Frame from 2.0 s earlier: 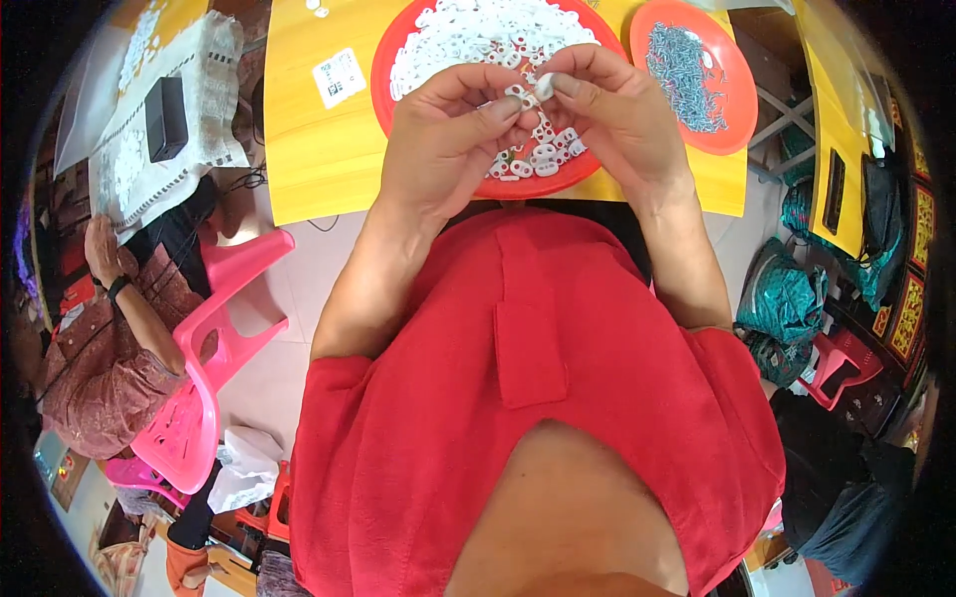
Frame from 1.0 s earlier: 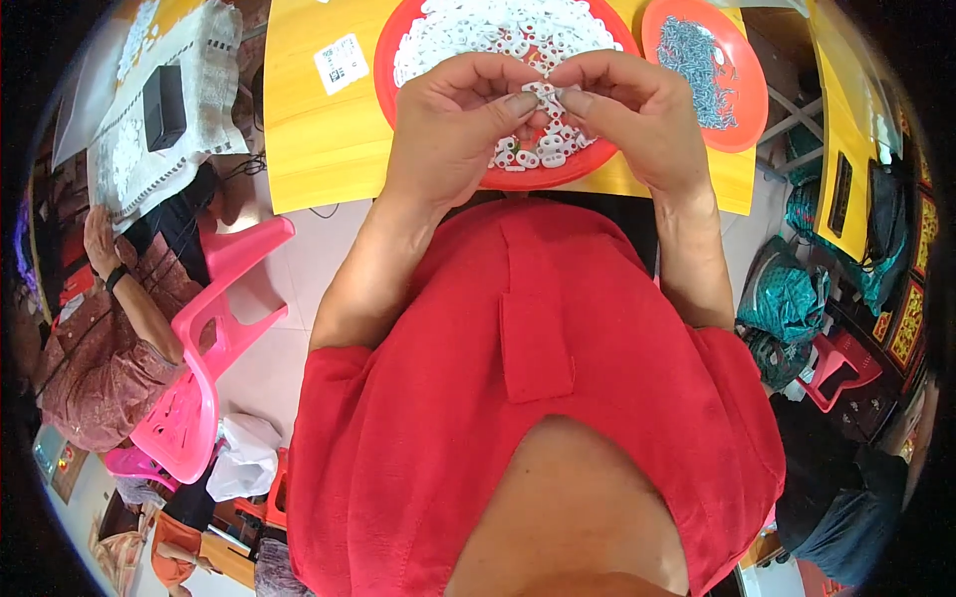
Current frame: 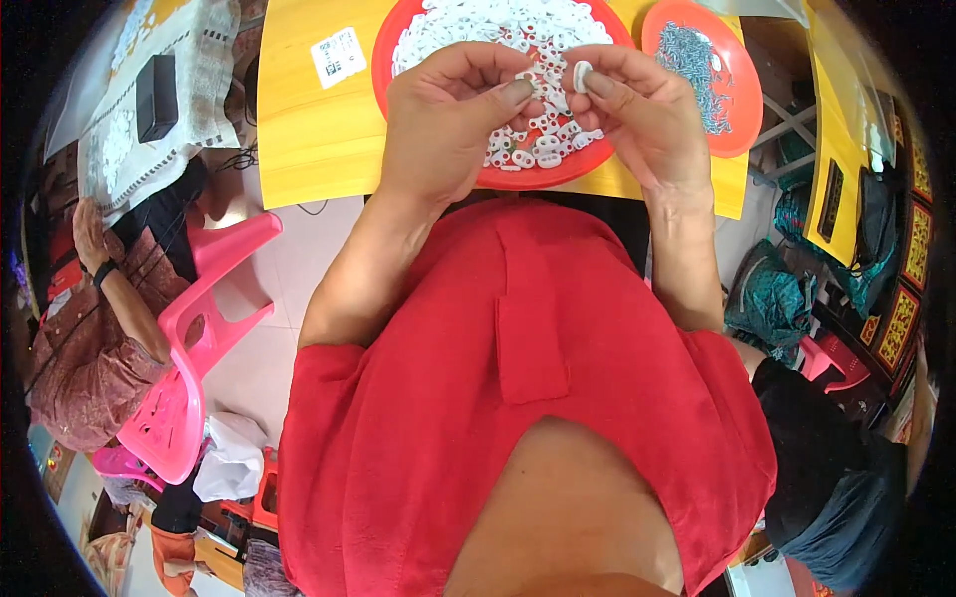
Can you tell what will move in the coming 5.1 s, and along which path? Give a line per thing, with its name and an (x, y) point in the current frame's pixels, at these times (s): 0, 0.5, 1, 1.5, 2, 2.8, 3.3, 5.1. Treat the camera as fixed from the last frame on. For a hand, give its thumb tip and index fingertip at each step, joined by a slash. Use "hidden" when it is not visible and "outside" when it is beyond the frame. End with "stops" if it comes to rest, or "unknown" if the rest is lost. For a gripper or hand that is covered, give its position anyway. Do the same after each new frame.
white plastic cord-lock insert: (527, 82) (539, 90) (538, 92) (544, 91) (546, 97) hidden hidden hidden
white plastic cord-lock shell: (583, 76) (567, 84) (563, 88) (559, 91) (560, 96) (552, 102) (556, 79) (587, 48)
left hand: (524, 84)/(525, 63) (530, 94)/(538, 75) (532, 96)/(537, 75) (543, 93)/(546, 72) (549, 98)/(558, 65) (559, 120)/(568, 82) (523, 77)/(553, 50) (497, 68)/(520, 52)
right hand: (597, 79)/(578, 57) (579, 87)/(564, 67) (570, 91)/(562, 71) (572, 94)/(569, 75) (576, 98)/(569, 83) (568, 109)/(566, 102) (580, 79)/(563, 65) (618, 47)/(607, 35)

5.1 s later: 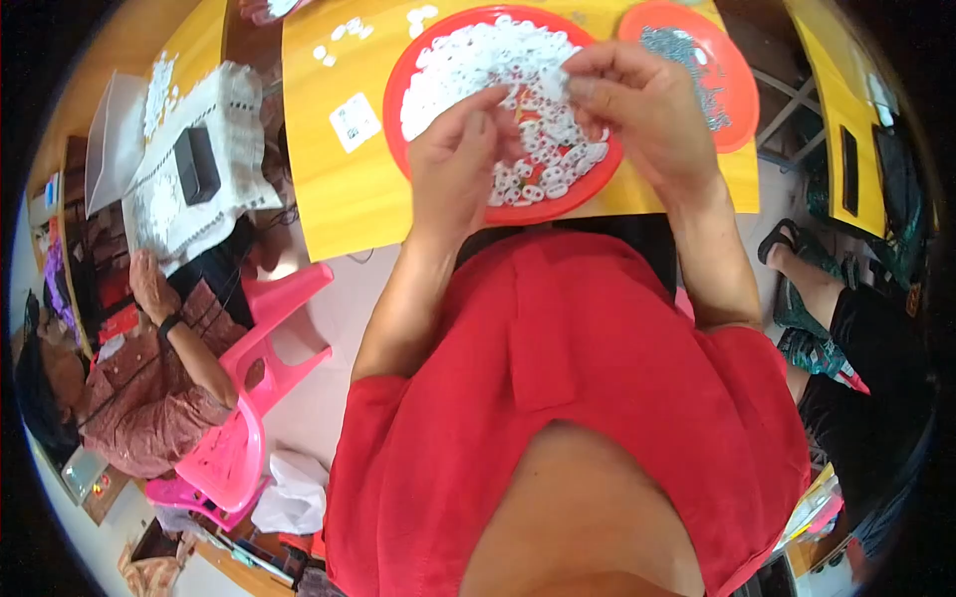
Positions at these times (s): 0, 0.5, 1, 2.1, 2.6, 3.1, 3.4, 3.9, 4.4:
small metal spring: hidden hidden hidden (617, 103) (550, 100) (540, 110) (540, 114) (541, 119) (543, 125)
white plastic cord-lock insert: hidden hidden hidden hidden hidden (507, 112) (526, 119) (529, 124) (534, 127)
left hand: (487, 117)/(508, 96) (515, 155)/(516, 132) (505, 125)/(523, 111) (536, 107)/(544, 98) (533, 125)/(540, 113) (511, 120)/(510, 111) (516, 118)/(519, 104) (522, 124)/(525, 112) (529, 130)/(533, 123)
right hand: (585, 74)/(574, 65) outside (675, 78)/(670, 74) (630, 106)/(623, 98) (567, 104)/(555, 96) (559, 110)/(545, 103) (556, 116)/(547, 112) (557, 119)/(548, 117) (559, 127)/(553, 124)

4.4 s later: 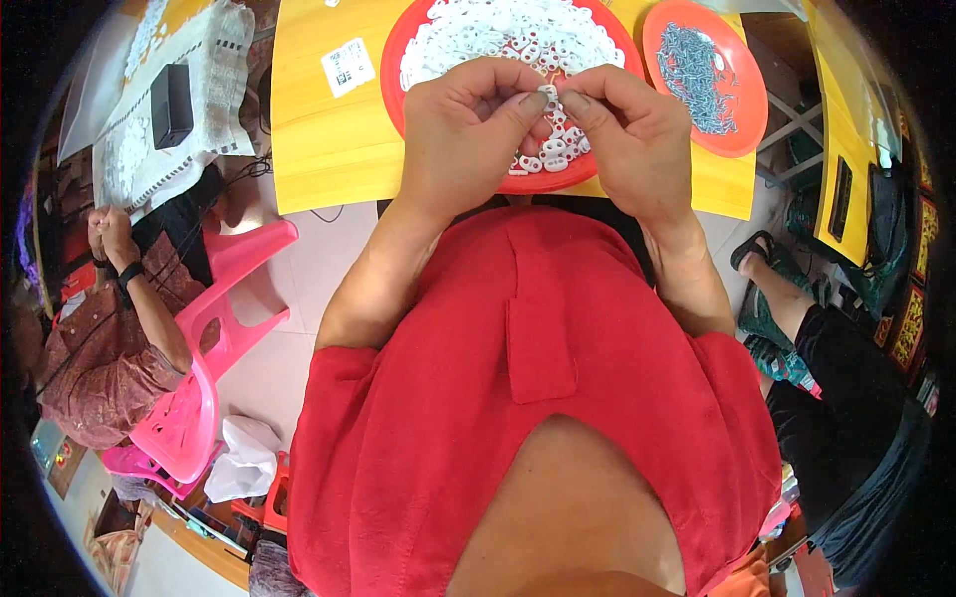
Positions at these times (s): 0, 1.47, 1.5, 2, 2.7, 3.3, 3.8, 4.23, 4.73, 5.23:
white plastic cord-lock insert: (548, 94) (487, 59) (486, 58) (529, 86) (542, 93) (546, 96) (549, 96) hidden hidden hidden
white plastic cord-lock shell: hidden hidden hidden (573, 85) (575, 87) (564, 91) (562, 94) (564, 122) (557, 109) (553, 97)
left hand: (542, 96)/(547, 90) (482, 64)/(486, 45) (482, 64)/(486, 46) (522, 90)/(528, 68) (537, 95)/(545, 78) (544, 101)/(551, 83) (554, 101)/(559, 79) (571, 139)/(581, 96) (565, 130)/(571, 92) (551, 114)/(556, 69)
right hand: (575, 99)/(568, 95) (547, 127)/(538, 114) (549, 126)/(539, 112) (589, 90)/(571, 71) (591, 92)/(576, 70) (581, 98)/(567, 76) (581, 97)/(567, 75) (582, 126)/(585, 116) (576, 118)/(572, 111) (580, 104)/(570, 85)

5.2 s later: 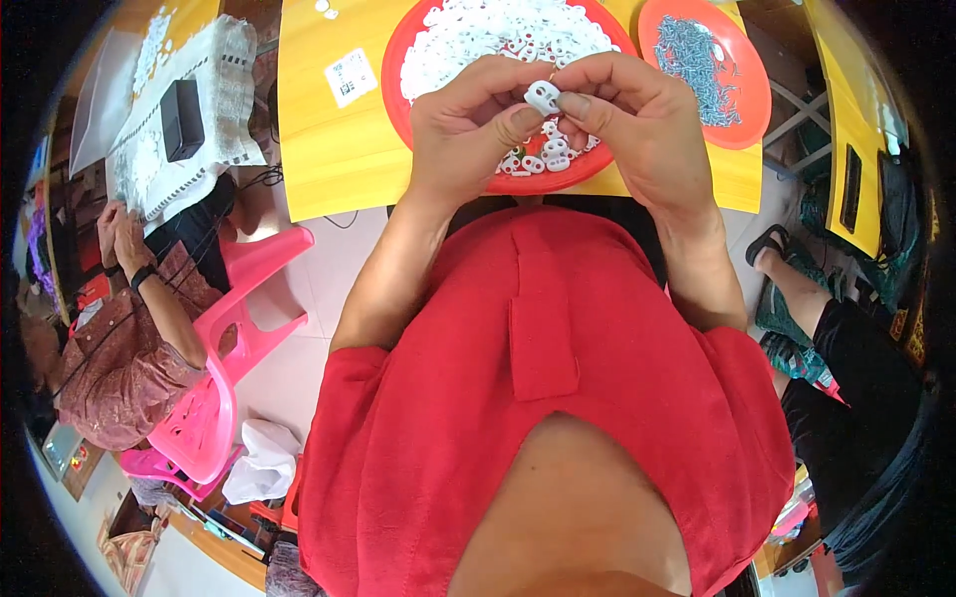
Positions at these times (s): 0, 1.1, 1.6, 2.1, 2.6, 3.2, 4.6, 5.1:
white plastic cord-lock shell: (544, 97) (497, 69) outside hidden hidden hidden hidden hidden
left hand: (543, 114)/(545, 69) (491, 73)/(491, 54) outside outside (476, 102)/(482, 79) (549, 104)/(557, 95) (540, 98)/(542, 75) (537, 99)/(543, 85)
right hand: (571, 102)/(560, 84) (575, 92)/(562, 84) (622, 115)/(612, 108) (708, 92)/(706, 83) (672, 55)/(668, 58) (698, 75)/(697, 64) (707, 79)/(703, 72) (710, 81)/(707, 71)

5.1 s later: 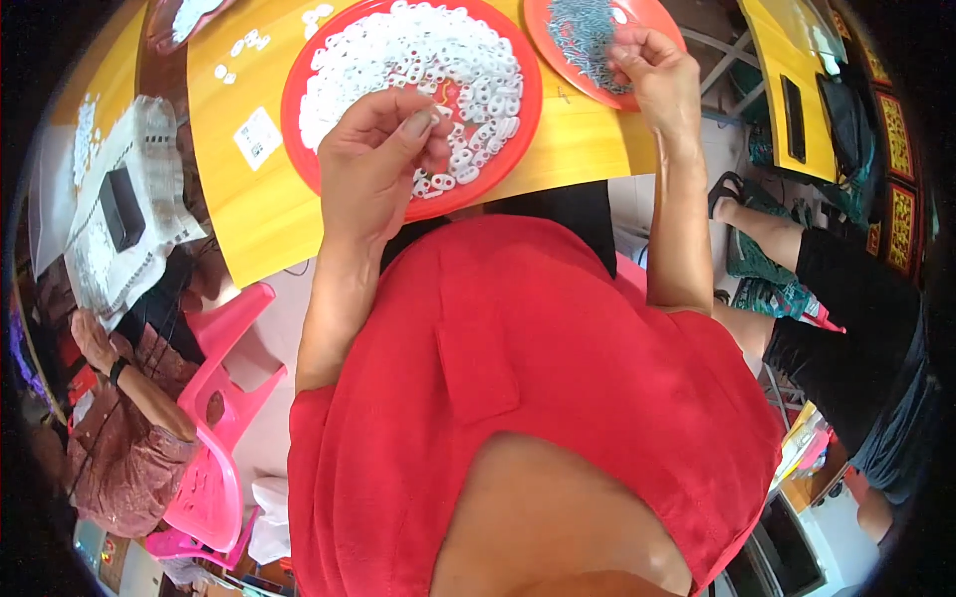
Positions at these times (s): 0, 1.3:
right hand: (620, 48)/(615, 38) (464, 107)/(457, 99)

